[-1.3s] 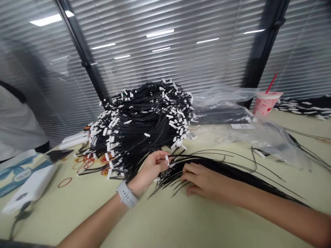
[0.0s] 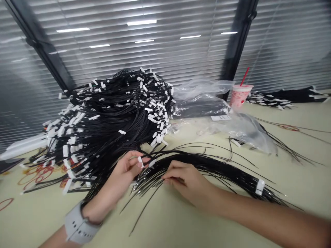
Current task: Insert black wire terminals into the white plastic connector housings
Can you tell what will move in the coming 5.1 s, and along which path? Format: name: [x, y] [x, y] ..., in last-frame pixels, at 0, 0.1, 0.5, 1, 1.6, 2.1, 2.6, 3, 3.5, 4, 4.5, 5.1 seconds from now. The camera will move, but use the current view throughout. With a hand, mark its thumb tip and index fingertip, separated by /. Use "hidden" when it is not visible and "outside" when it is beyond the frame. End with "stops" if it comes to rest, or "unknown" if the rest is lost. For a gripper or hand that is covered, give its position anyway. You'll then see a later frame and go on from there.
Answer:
white connector housing with black wires: [140, 162] [140, 162] [149, 172] [152, 178] [153, 180] [153, 181] [154, 183] [153, 188] [156, 190] [152, 181] [150, 168] hidden
few black wires with terminals: [161, 182] [161, 182] [166, 174] [166, 176] [167, 176] [169, 181] [169, 184] [167, 185] [167, 187] [168, 185] [171, 179] [168, 186]
left hand: [146, 160]/[142, 156] [148, 161]/[144, 157] [156, 173]/[155, 167] [159, 177]/[158, 171] [161, 179]/[160, 173] [161, 180]/[159, 174] [162, 184]/[160, 175] [157, 190]/[161, 182] [159, 190]/[162, 184] [157, 181]/[159, 174] [147, 177]/[157, 167] [151, 183]/[160, 170]
right hand: [167, 179]/[161, 185] [168, 178]/[162, 185] [170, 172]/[173, 181] [170, 175]/[175, 186] [171, 175]/[175, 187] [171, 180]/[174, 191] [174, 184]/[174, 194] [171, 183]/[170, 195] [172, 185]/[174, 197] [169, 183]/[163, 176] [178, 177]/[173, 179] [171, 185]/[170, 188]

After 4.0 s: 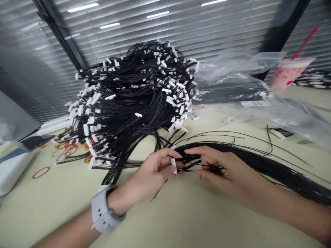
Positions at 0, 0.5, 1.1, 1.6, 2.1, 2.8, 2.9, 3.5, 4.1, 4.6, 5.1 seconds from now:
white connector housing with black wires: [174, 165] [174, 152] hidden hidden [175, 162] [182, 171] [182, 172] [181, 174] [182, 177] [185, 177] [191, 184]
few black wires with terminals: [192, 172] [201, 166] [198, 173] [192, 168] [191, 166] [191, 169] [191, 169] [191, 173] [190, 175] [190, 174] [208, 175]
left hand: [180, 166]/[182, 159] [171, 161]/[182, 151] [176, 168]/[185, 155] [169, 166]/[182, 153] [171, 167]/[185, 156] [187, 172]/[192, 162] [187, 173]/[191, 163] [188, 175]/[191, 165] [187, 179]/[193, 171] [190, 179]/[195, 171] [197, 185]/[199, 178]
right hand: [194, 170]/[185, 162] [210, 165]/[205, 167] [201, 173]/[201, 176] [192, 169]/[194, 174] [192, 166]/[195, 174] [197, 170]/[196, 179] [196, 170]/[195, 179] [193, 172]/[194, 181] [194, 175]/[195, 185] [191, 172]/[191, 183] [193, 176]/[194, 188]

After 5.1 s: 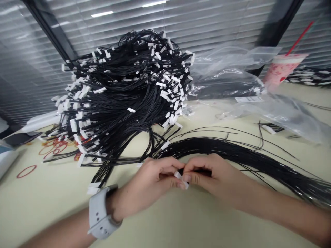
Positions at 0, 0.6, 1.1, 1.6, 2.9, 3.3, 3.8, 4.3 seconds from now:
white connector housing with black wires: [182, 180] [171, 164] [157, 145] [165, 157] [169, 165] [171, 166] stops
few black wires with terminals: [199, 172] [182, 161] hidden hidden hidden hidden hidden hidden
few black wires with terminals: hidden hidden [162, 173] [180, 180] [180, 166] stops
left hand: [187, 181]/[190, 174] [173, 164]/[176, 161] [163, 146]/[161, 142] [164, 157]/[171, 154] [174, 167]/[173, 162] [174, 167]/[174, 162] [175, 168]/[175, 162] [177, 167]/[176, 161]
right hand: [185, 172]/[185, 184] [189, 155]/[189, 163] [179, 177]/[168, 172] [190, 170]/[190, 179] [188, 166]/[188, 173] [186, 166]/[188, 176] [189, 167]/[191, 177] [189, 166]/[192, 176]

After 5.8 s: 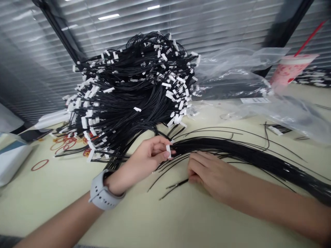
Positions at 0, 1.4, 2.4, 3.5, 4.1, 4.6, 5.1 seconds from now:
white connector housing with black wires: [169, 152] [169, 151] [174, 155] [178, 163] [181, 164] [180, 162] [178, 157]
few black wires with terminals: [185, 181] [193, 151] [191, 154] [189, 161] [189, 163] [187, 163] [190, 157]
left hand: [174, 153]/[172, 148] [175, 152]/[173, 146] [178, 157]/[179, 155] [184, 166]/[182, 158] [187, 167]/[186, 161] [187, 163]/[185, 159] [184, 159]/[181, 153]
right hand: [196, 173]/[197, 181] [199, 151]/[201, 158] [196, 155]/[196, 163] [196, 160]/[195, 168] [194, 162]/[195, 171] [192, 162]/[192, 168] [196, 159]/[190, 159]

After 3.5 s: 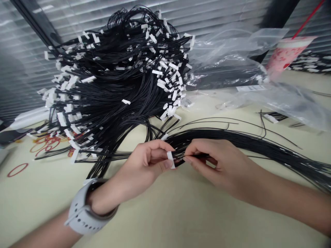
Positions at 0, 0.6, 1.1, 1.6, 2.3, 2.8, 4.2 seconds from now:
left hand: [177, 163]/[175, 155] [181, 164]/[179, 157] [181, 160]/[178, 155] [177, 156]/[175, 149] [178, 156]/[175, 149] [177, 158]/[176, 150] [178, 159]/[177, 152]
right hand: [190, 156]/[190, 164] [189, 158]/[190, 167] [187, 158]/[186, 164] [190, 154]/[184, 155] [193, 154]/[185, 157] [191, 156]/[186, 163] [196, 155]/[191, 158]

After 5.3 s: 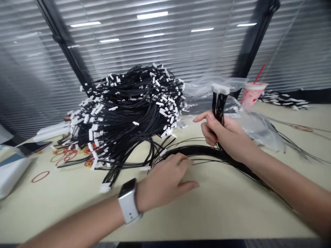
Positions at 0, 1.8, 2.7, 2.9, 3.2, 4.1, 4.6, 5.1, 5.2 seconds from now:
white connector housing with black wires: [220, 90] [200, 140] [156, 147] [157, 150] [159, 156] [162, 160] [163, 163] stops
few black wires with terminals: hidden hidden [160, 175] [169, 177] [175, 173] [175, 161] stops
left hand: [200, 182]/[196, 162] [207, 150]/[208, 147] [159, 148]/[162, 145] [160, 151]/[163, 148] [160, 158]/[164, 152] [163, 162]/[167, 157] [166, 162]/[169, 157] stops
right hand: [205, 115]/[195, 124] [203, 131]/[216, 133] [164, 174]/[165, 172] [173, 170]/[175, 175] [183, 168]/[181, 175] [179, 160]/[178, 165] [181, 161]/[181, 166] stops

